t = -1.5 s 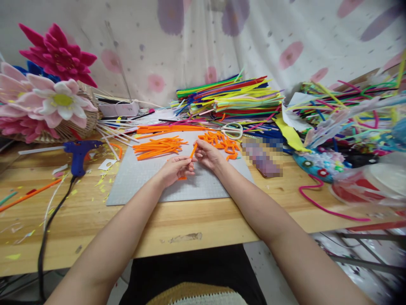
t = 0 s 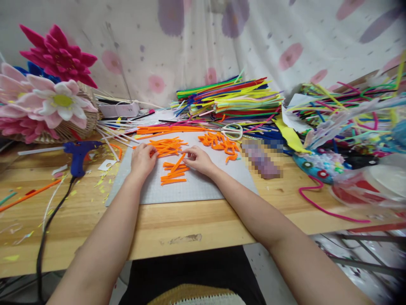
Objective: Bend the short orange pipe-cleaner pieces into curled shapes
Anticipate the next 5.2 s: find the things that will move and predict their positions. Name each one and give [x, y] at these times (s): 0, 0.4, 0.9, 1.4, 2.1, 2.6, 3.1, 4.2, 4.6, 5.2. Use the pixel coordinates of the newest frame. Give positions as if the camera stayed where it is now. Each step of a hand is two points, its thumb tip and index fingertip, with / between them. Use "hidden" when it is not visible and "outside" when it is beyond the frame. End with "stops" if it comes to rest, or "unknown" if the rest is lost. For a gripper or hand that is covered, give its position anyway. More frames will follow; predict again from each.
short orange pipe cleaner: hidden [181, 150] [183, 144] [184, 147] [190, 151] [190, 153] [191, 154] hidden hidden hidden
left hand: [157, 153]/[157, 153] [173, 150]/[176, 152] [173, 149]/[176, 148] [186, 158]/[188, 159] [188, 165]/[189, 164] [188, 165]/[189, 163] [192, 165]/[194, 165] [176, 152]/[179, 152] [175, 149]/[177, 146] [187, 157]/[191, 157]
right hand: [185, 160]/[181, 155] [185, 152]/[184, 148] [189, 145]/[190, 149] [186, 146]/[188, 149] [193, 145]/[186, 145] [191, 143]/[189, 146] [191, 144]/[192, 147] [182, 155]/[180, 152] [190, 143]/[191, 147] [189, 144]/[192, 147]

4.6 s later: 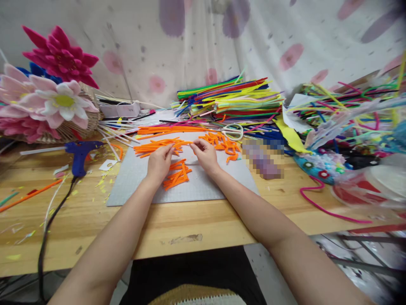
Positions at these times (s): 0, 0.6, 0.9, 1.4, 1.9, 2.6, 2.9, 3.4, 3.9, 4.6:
short orange pipe cleaner: [182, 143] [186, 146] [186, 147] [192, 150] [193, 153] [192, 152] [188, 153] hidden hidden hidden
left hand: [176, 149]/[178, 146] [187, 157]/[192, 157] [187, 158]/[192, 158] [189, 162]/[191, 160] [193, 164]/[195, 163] [187, 163]/[190, 158] [184, 155]/[188, 157] [161, 154]/[158, 154] stops
right hand: [190, 144]/[192, 147] [190, 145]/[193, 147] [188, 146]/[192, 149] [194, 144]/[189, 146] [191, 145]/[193, 148] [192, 145]/[198, 148] [194, 144]/[198, 147] [184, 152]/[183, 152] [188, 151]/[187, 151] [189, 154]/[185, 153]

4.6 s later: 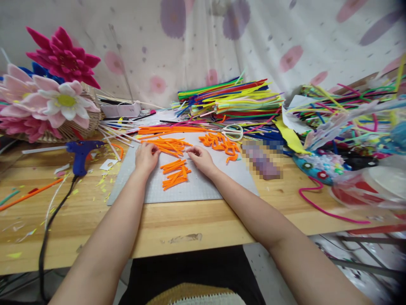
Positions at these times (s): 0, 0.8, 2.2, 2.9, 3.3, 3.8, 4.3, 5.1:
short orange pipe cleaner: hidden [169, 144] [180, 144] [180, 149] [179, 149] [188, 150] [190, 153] [169, 154]
left hand: [160, 151]/[159, 151] [162, 150]/[161, 143] [169, 148]/[171, 146] [183, 157]/[184, 159] [186, 159]/[185, 161] [189, 162]/[190, 164] [191, 162]/[193, 165] [162, 150]/[162, 157]
right hand: [189, 153]/[186, 153] [179, 142]/[177, 143] [191, 145]/[189, 146] [181, 148]/[186, 152] [181, 149]/[185, 152] [188, 139]/[183, 146] [189, 141]/[187, 145] [178, 152]/[184, 158]

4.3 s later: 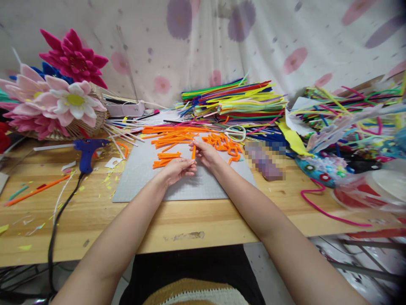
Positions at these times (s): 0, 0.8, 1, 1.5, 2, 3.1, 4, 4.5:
short orange pipe cleaner: [193, 152] [172, 153] [172, 155] [172, 155] hidden hidden hidden hidden
short orange pipe cleaner: hidden hidden hidden hidden [175, 142] [175, 146] [185, 152] [186, 152]
left hand: [194, 162]/[196, 165] [165, 150]/[165, 156] [163, 152]/[161, 158] [157, 151]/[156, 148] [164, 144]/[167, 143] [185, 157]/[184, 157] [188, 164]/[186, 159] [188, 163]/[185, 159]
right hand: [192, 141]/[190, 145] [182, 151]/[187, 157] [185, 148]/[187, 152] [184, 140]/[182, 140] [190, 140]/[187, 139] [178, 153]/[181, 151] [184, 143]/[181, 148] [184, 144]/[182, 148]

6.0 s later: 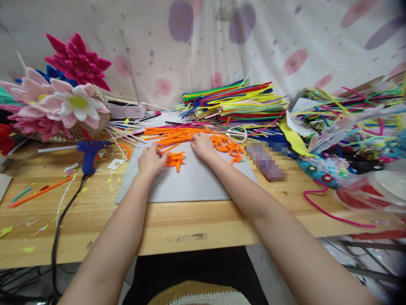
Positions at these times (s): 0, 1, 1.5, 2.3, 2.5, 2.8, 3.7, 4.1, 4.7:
short orange pipe cleaner: hidden [180, 140] [182, 141] [180, 145] [180, 145] [180, 147] [187, 151] [191, 153] [192, 153]
left hand: [168, 152]/[163, 147] [168, 150]/[164, 138] [174, 151]/[176, 147] [182, 154]/[182, 151] [183, 155]/[183, 153] [186, 156]/[185, 153] [190, 163]/[189, 162] [192, 166]/[193, 164] [191, 163]/[191, 160]
right hand: [193, 142]/[192, 141] [200, 134]/[197, 134] [191, 139]/[187, 140] [183, 151]/[185, 151] [182, 151]/[185, 151] [181, 152]/[185, 151] [189, 144]/[185, 147] [189, 144]/[187, 148] [190, 142]/[193, 148]

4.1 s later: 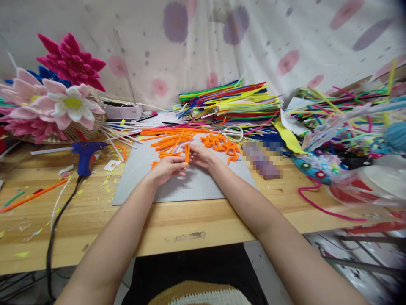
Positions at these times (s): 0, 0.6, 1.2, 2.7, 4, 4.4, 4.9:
short orange pipe cleaner: [187, 152] [189, 153] [176, 154] hidden hidden hidden hidden
short orange pipe cleaner: hidden hidden hidden [179, 147] [182, 152] [181, 151] [188, 155]
left hand: [189, 166]/[189, 164] [188, 162]/[188, 160] [170, 155]/[170, 151] [184, 154]/[183, 154] [190, 163]/[189, 163] [191, 164]/[189, 163] [194, 166]/[191, 168]
right hand: [185, 143]/[184, 147] [187, 142]/[190, 147] [190, 139]/[188, 132] [183, 154]/[186, 155] [185, 157]/[189, 157] [184, 159]/[188, 158] [190, 149]/[186, 151]

